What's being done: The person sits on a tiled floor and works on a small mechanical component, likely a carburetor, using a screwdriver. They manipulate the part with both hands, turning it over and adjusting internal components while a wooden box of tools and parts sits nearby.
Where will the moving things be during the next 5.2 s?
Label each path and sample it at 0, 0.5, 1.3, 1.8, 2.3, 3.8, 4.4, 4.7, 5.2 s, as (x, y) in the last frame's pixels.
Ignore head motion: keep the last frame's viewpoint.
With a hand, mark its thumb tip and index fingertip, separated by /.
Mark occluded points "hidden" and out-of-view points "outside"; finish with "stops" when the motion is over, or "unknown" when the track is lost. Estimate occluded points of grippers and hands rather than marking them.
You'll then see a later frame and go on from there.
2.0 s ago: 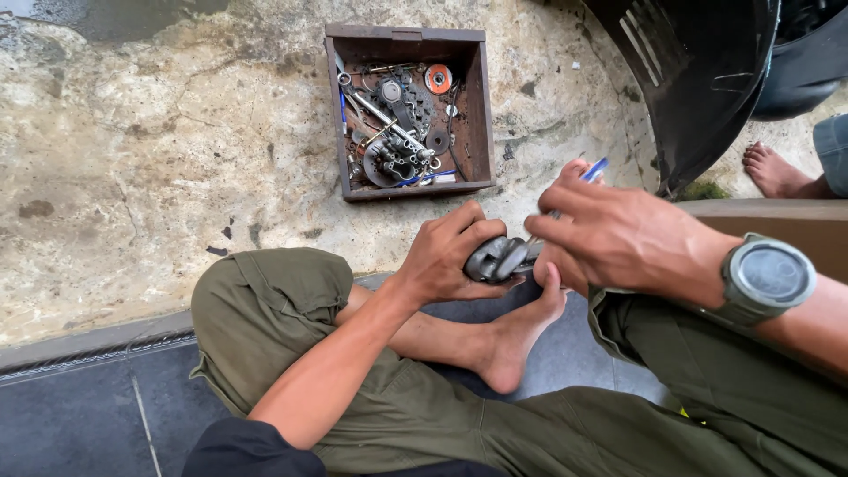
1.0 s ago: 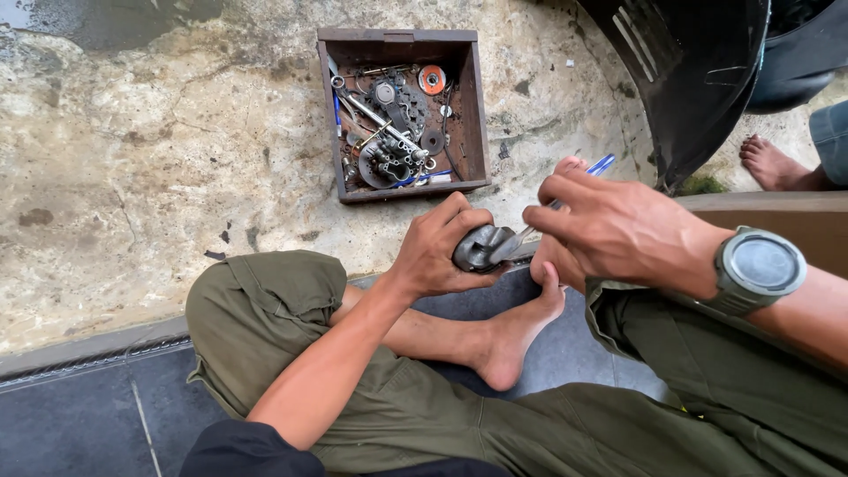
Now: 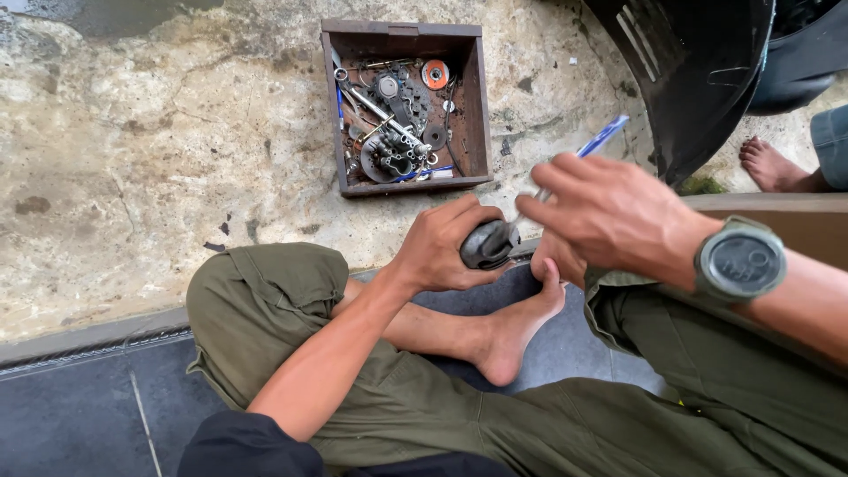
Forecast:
grey metal mechanical part with spring: (489, 245) (489, 248) (487, 244) (484, 244) (488, 245) (493, 230) (477, 223) stops
blue-handled toothbrush: (560, 176) (571, 168) (608, 151) (566, 191) (558, 197) (577, 186) (575, 185) (573, 186) (558, 200)
left hand: (511, 265)/(499, 217) (510, 269)/(499, 219) (512, 266)/(496, 219) (511, 270)/(493, 220) (513, 270)/(499, 224) (490, 252)/(501, 209) (448, 183)/(494, 202) stops
right hand: (555, 226)/(526, 198) (583, 190)/(542, 180) (604, 178)/(578, 173) (587, 213)/(544, 196) (572, 226)/(540, 203) (582, 207)/(554, 165) (575, 206)/(555, 169) (576, 206)/(553, 170) (557, 226)/(548, 199)

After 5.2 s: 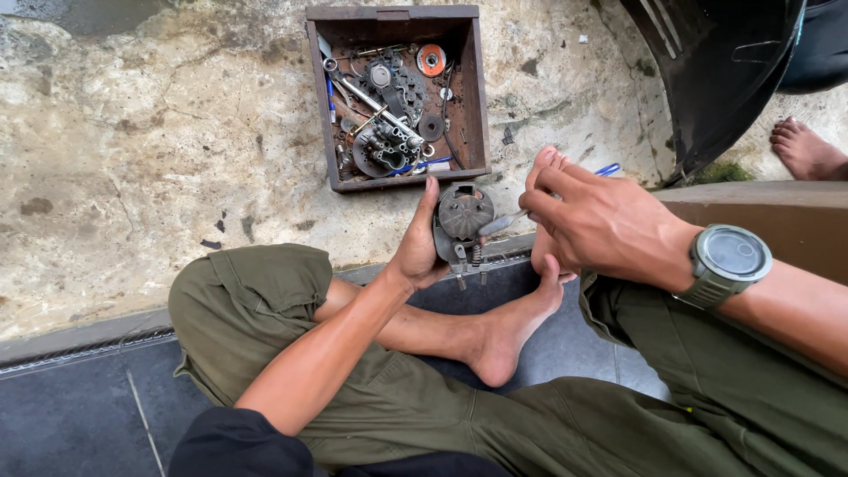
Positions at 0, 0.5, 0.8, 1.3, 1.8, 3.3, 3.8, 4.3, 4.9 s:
grey metal mechanical part with spring: (462, 224) (464, 230) (467, 227) (469, 230) (466, 230) (482, 268) (480, 282) (464, 272) (474, 301)
blue-handled toothbrush: (549, 200) (549, 192) (547, 196) (547, 204) (555, 193) (569, 195) (553, 197) (545, 242) (515, 280)
left hand: (431, 178)/(481, 199) (433, 180)/(490, 218) (441, 180)/(490, 211) (443, 190)/(492, 212) (441, 191)/(491, 213) (465, 231)/(506, 241) (464, 240)/(511, 260) (432, 223)/(494, 242) (443, 235)/(505, 259)
right hand: (547, 228)/(537, 199) (552, 239)/(534, 185) (554, 246)/(541, 202) (529, 235)/(537, 209) (544, 229)/(533, 176) (586, 224)/(542, 210) (569, 220)/(529, 215) (516, 285)/(513, 246) (492, 350)/(509, 284)

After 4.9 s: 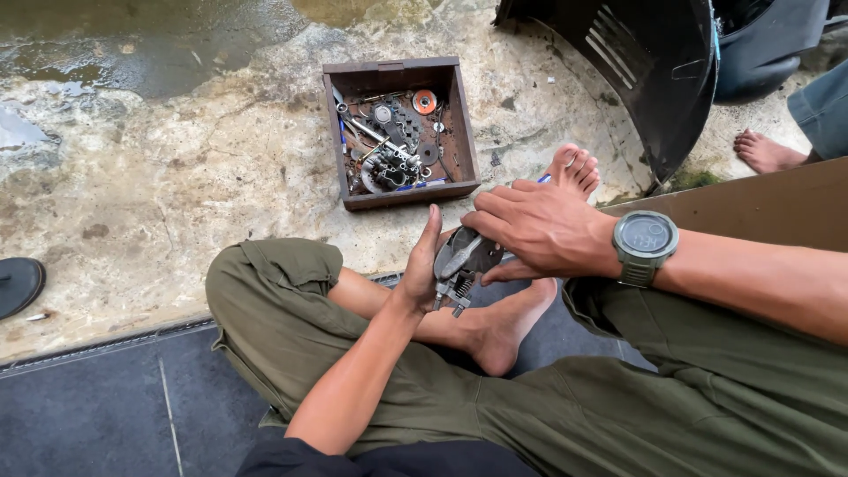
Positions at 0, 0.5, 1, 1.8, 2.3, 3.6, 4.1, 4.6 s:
grey metal mechanical part with spring: (465, 261) (472, 268) (473, 253) (472, 228) (474, 228) (459, 210) (458, 206) (451, 206)
blue-handled toothbrush: (493, 224) (499, 231) (510, 221) (504, 197) (505, 199) (525, 179) stops
left hand: (437, 214)/(492, 234) (444, 221)/(491, 257) (424, 197)/(489, 208) (428, 214)/(462, 193) (435, 212)/(470, 196) (469, 234)/(456, 179) (460, 236)/(448, 174) (460, 234)/(438, 173)
right hand: (480, 289)/(489, 228) (487, 293)/(497, 240) (488, 288)/(507, 228) (478, 257)/(489, 207) (487, 257)/(506, 212) (522, 195)/(512, 193) (528, 184)/(504, 177) (518, 191)/(488, 174)

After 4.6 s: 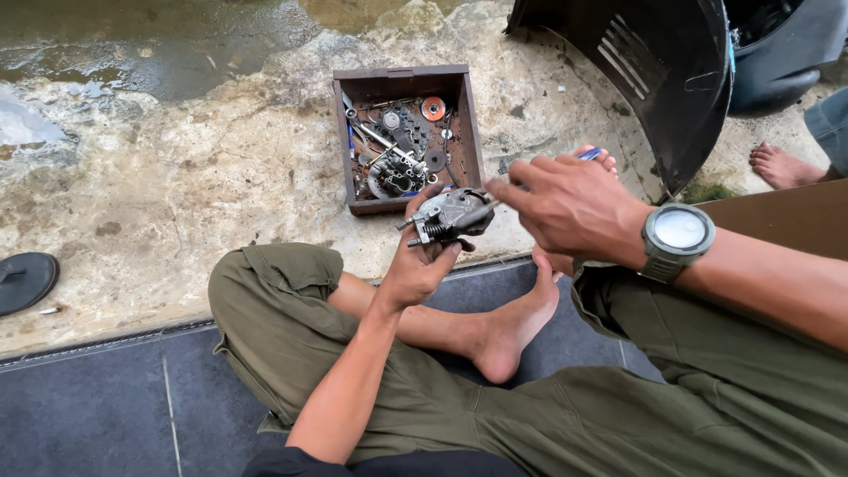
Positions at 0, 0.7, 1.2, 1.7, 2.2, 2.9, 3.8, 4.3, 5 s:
grey metal mechanical part with spring: (452, 217) (452, 220) (446, 221) (451, 222) (456, 224) (454, 225) (466, 230) stops
blue-handled toothbrush: (527, 187) (526, 190) (529, 179) (529, 192) (540, 179) (532, 192) (540, 199) (545, 186) (547, 190)
left hand: (460, 246)/(439, 184) (462, 246)/(440, 190) (454, 245)/(433, 187) (454, 244)/(434, 189) (459, 248)/(443, 191) (457, 241)/(435, 187) (458, 253)/(445, 194) (469, 249)/(472, 219) (472, 250)/(463, 202)
right hand: (519, 204)/(489, 186) (519, 217)/(480, 202) (530, 194)/(485, 176) (523, 214)/(481, 196) (536, 202)/(492, 180) (524, 208)/(480, 192) (534, 221)/(493, 203) (531, 223)/(503, 182) (528, 231)/(502, 189)

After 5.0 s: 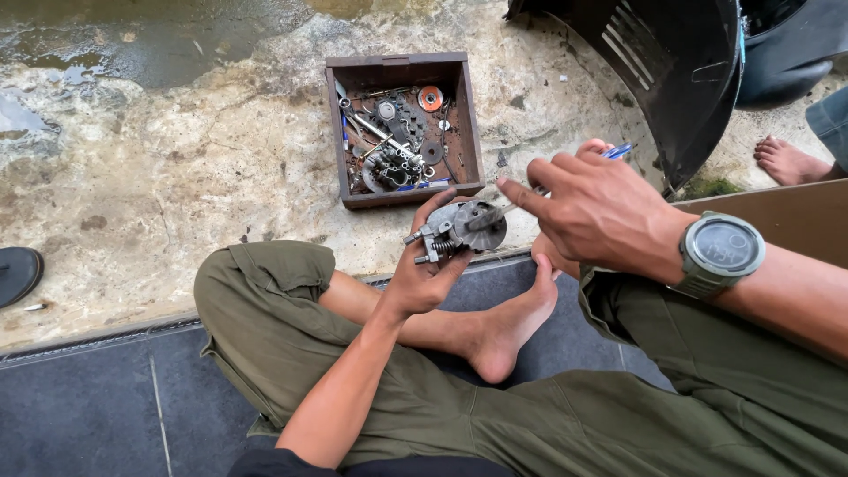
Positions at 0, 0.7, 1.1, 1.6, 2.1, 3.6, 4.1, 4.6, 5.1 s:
grey metal mechanical part with spring: (461, 229) (466, 233) (463, 234) (457, 231) (460, 232) (458, 231) (457, 232) (458, 234) (432, 220)
blue-handled toothbrush: (549, 188) (546, 196) (549, 191) (541, 176) (540, 178) (543, 191) (537, 212) (543, 191) (698, 126)
left hand: (469, 250)/(460, 200) (480, 257)/(466, 202) (472, 258)/(467, 205) (454, 255)/(453, 197) (464, 253)/(465, 209) (456, 260)/(450, 197) (458, 260)/(453, 200) (463, 264)/(463, 207) (437, 250)/(419, 187)
right hand: (528, 231)/(501, 186) (527, 239)/(506, 190) (545, 218)/(507, 185) (528, 228)/(502, 177) (526, 223)/(505, 177) (543, 212)/(507, 179) (520, 243)/(502, 206) (543, 216)/(509, 186) (679, 134)/(684, 104)

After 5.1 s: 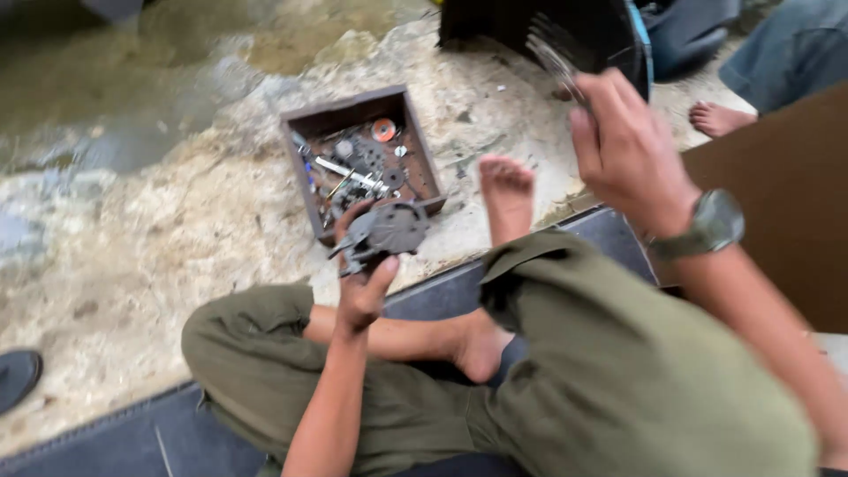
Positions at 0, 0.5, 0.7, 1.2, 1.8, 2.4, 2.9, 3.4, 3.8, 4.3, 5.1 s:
grey metal mechanical part with spring: (384, 232) (373, 225) (379, 226) (375, 228) (383, 230) (376, 225) (364, 221) (331, 226) (305, 209) (320, 226) (320, 224)
blue-handled toothbrush: (590, 103) (635, 305) (650, 314) (641, 315) (544, 170) (398, 134) (411, 190) (383, 208) (365, 190) (375, 186) (371, 193)
left hand: (393, 258)/(367, 205) (381, 248)/(353, 200) (387, 249)/(360, 201) (386, 251)/(359, 203) (393, 253)/(370, 206) (390, 236)/(356, 202) (371, 232)/(342, 199) (296, 235)/(289, 211) (264, 214)/(276, 184) (286, 212)/(322, 200) (289, 209)/(323, 198)
right hand: (576, 113)/(574, 87) (627, 308)/(635, 308) (643, 318)/(654, 322) (633, 319)/(637, 317) (541, 179)/(527, 160) (401, 139)/(385, 144) (400, 199)/(397, 197) (372, 219)/(356, 204) (348, 194)/(342, 189) (341, 206)/(349, 196) (339, 211)/(348, 209)

